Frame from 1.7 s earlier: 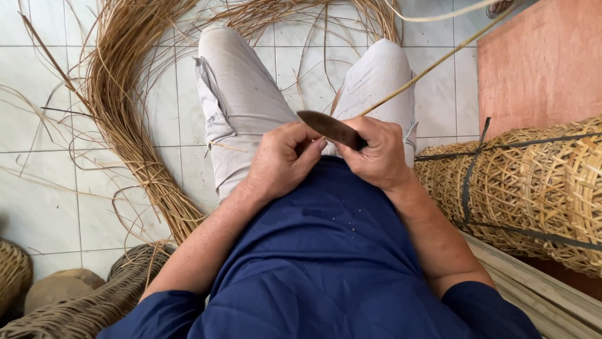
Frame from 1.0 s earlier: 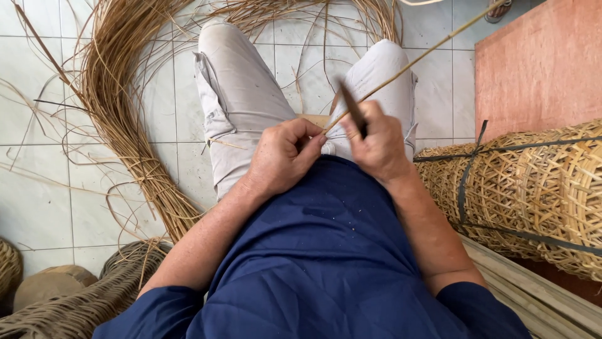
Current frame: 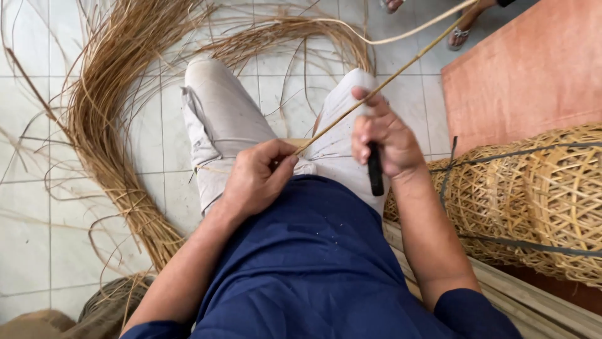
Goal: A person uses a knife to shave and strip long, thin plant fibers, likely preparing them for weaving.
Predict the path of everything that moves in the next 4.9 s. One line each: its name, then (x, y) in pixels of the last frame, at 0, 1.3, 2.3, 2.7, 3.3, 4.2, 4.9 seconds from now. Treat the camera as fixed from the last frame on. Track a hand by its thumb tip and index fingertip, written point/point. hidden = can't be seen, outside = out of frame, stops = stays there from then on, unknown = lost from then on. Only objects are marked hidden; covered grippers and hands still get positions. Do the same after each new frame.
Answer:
knife with black handle: (372, 146) (330, 152) (367, 157) (384, 141) (332, 154) (375, 150) (373, 150)
long thin rattan strip: (414, 60) (413, 80) (393, 88) (401, 82) (411, 107) (402, 78) (404, 80)
left hand: (295, 157)/(295, 154) (298, 162)/(298, 164) (301, 150)/(294, 155) (294, 156)/(294, 155) (305, 156)/(297, 161) (303, 161)/(305, 163) (304, 157)/(297, 161)
right hand: (356, 136)/(346, 97) (345, 164)/(332, 126) (359, 136)/(346, 106) (377, 125)/(371, 88) (345, 158)/(334, 123) (362, 138)/(354, 99) (358, 138)/(349, 110)

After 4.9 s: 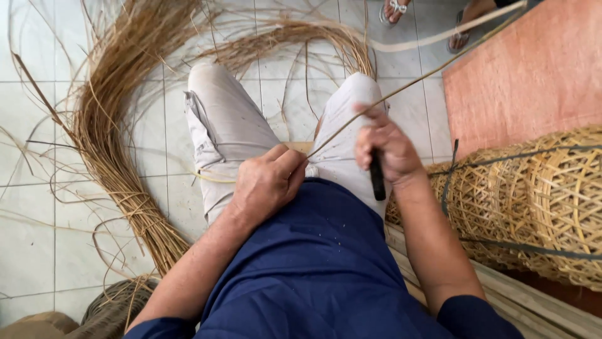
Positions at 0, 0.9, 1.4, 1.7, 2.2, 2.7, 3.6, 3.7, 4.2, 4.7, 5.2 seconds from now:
knife with black handle: (374, 155) (362, 168) (314, 164) (364, 172) (321, 168) (364, 147) (325, 161) (313, 156) (367, 155) (362, 163) (308, 150)
long thin rattan strip: (404, 87) (399, 92) (394, 103) (391, 97) (392, 110) (389, 99) (384, 124) (385, 124) (376, 99) (372, 103) (361, 99)
left hand: (306, 163)/(300, 166) (306, 162)/(298, 162) (307, 167)/(306, 171) (307, 166)/(308, 171) (307, 168)/(308, 173) (306, 169)/(307, 170) (313, 164)/(311, 163) (312, 161)/(310, 160) (303, 163)/(303, 164) (302, 161)/(303, 161) (305, 158)/(309, 161)
right hand: (359, 144)/(350, 116) (353, 146)/(341, 116) (331, 174)/(319, 146) (353, 156)/(341, 121) (335, 176)/(320, 147) (360, 146)/(348, 120) (334, 166)/(320, 144) (328, 169)/(314, 144) (355, 141)/(342, 112) (351, 143)/(345, 109) (318, 170)/(308, 132)

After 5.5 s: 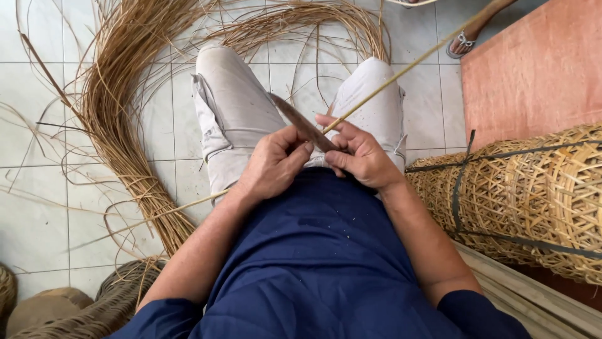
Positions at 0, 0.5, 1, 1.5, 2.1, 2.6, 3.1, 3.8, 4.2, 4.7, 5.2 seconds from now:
knife with black handle: (315, 136) (304, 139) (302, 142) (299, 141) (297, 141) (299, 139) (296, 141) (292, 143) (291, 140) (319, 121) (301, 138)
long thin rattan strip: (372, 95) (367, 93) (367, 98) (370, 102) (367, 110) (362, 103) (366, 110) (360, 110) (350, 98) (354, 108) (349, 102)
left hand: (311, 145)/(315, 149) (322, 152)/(324, 159) (324, 153)/(318, 156) (324, 150)/(323, 148) (323, 151)/(325, 147) (327, 153)/(330, 145) (324, 153)/(327, 144) (321, 153)/(326, 149) (317, 153)/(320, 144) (306, 146)/(314, 139) (307, 148)/(308, 147)
right hand: (326, 157)/(318, 118) (320, 161)/(317, 118) (319, 164)/(317, 118) (316, 163)/(310, 120) (316, 167)/(309, 121) (317, 162)/(312, 119) (313, 163)/(308, 119) (307, 163)/(300, 115) (309, 162)/(307, 115) (325, 147)/(319, 109) (316, 158)/(305, 124)

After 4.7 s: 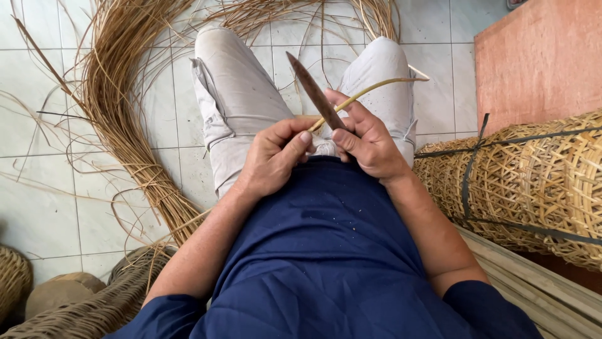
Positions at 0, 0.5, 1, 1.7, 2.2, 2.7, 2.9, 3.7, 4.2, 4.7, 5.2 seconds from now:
knife with black handle: (325, 107) (305, 125) (373, 138) (316, 137) (390, 109) (322, 135) (387, 116) (385, 136) (326, 132) (394, 124) (327, 134)
long thin rattan strip: (362, 92) (357, 86) (347, 96) (368, 105) (366, 82) (372, 87) (366, 84) (369, 86) (376, 90) (371, 87) (385, 93)
left hand: (311, 134)/(319, 127) (311, 136)/(312, 135) (309, 133)/(314, 131) (312, 132)/(312, 129) (308, 136)/(314, 138) (313, 134)/(316, 139) (317, 141)/(318, 138) (312, 138)/(312, 136) (309, 139)/(309, 139) (301, 138)/(300, 144) (314, 140)/(315, 146)
right hand: (331, 135)/(325, 94) (321, 146)/(310, 110) (354, 123)/(339, 85) (339, 141)/(325, 105) (381, 93)/(374, 53) (343, 142)/(329, 106) (383, 96)/(376, 54) (372, 111)/(362, 75) (336, 144)/(323, 112) (390, 96)/(380, 62) (352, 143)/(342, 104)

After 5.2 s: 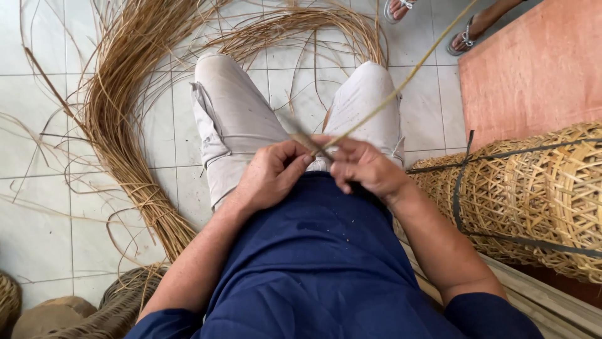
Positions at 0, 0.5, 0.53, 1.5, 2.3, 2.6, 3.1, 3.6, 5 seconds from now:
knife with black handle: (320, 152) (364, 159) (370, 150) (346, 169) (330, 163) (385, 139) (362, 158) (353, 168) (302, 142)
long thin rattan strip: (372, 114) (370, 97) (370, 96) (374, 99) (374, 120) (362, 108) (360, 102) (354, 114) (352, 100)
left hand: (308, 157)/(309, 163) (309, 155)/(309, 164) (308, 156)/(309, 164) (310, 156)/(313, 165) (308, 154)/(299, 159) (304, 158)/(299, 159) (303, 159)/(305, 160) (306, 159)/(304, 163) (317, 150)/(320, 148)
right hand: (343, 161)/(333, 124) (347, 145)/(336, 112) (357, 135)/(347, 102) (344, 158)/(327, 125) (335, 155)/(321, 129) (379, 111)/(369, 81) (348, 142)/(337, 109) (333, 160)/(320, 132) (315, 165)/(308, 123)

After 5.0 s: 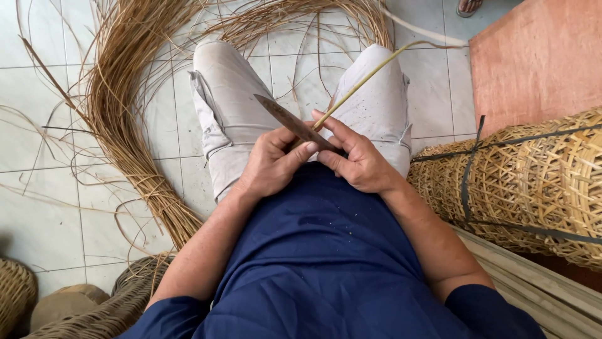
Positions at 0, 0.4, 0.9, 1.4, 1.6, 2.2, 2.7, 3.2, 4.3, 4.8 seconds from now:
knife with black handle: (305, 131) (302, 133) (305, 123) (332, 142) (371, 148) (378, 124) (369, 149) (358, 158) (328, 148) (376, 124)
long thin rattan strip: (357, 86) (354, 92) (362, 92) (365, 95) (357, 90) (357, 95) (355, 101) (363, 107) (371, 91) (358, 92)
left hand: (320, 139)/(324, 137) (319, 137)/(322, 140) (313, 140)/(308, 142) (312, 139)/(315, 137) (310, 140)/(313, 139) (311, 140)/(311, 141) (310, 136)/(308, 136) (307, 139)/(304, 141) (312, 134)/(313, 144) (310, 144)/(315, 143)
right hand: (319, 155)/(311, 111) (315, 153)/(308, 111) (317, 148)/(312, 110) (336, 146)/(320, 115) (354, 128)/(344, 92) (366, 116)/(355, 81) (361, 111)/(350, 121) (349, 136)/(335, 115) (336, 148)/(318, 113) (365, 121)/(352, 80)

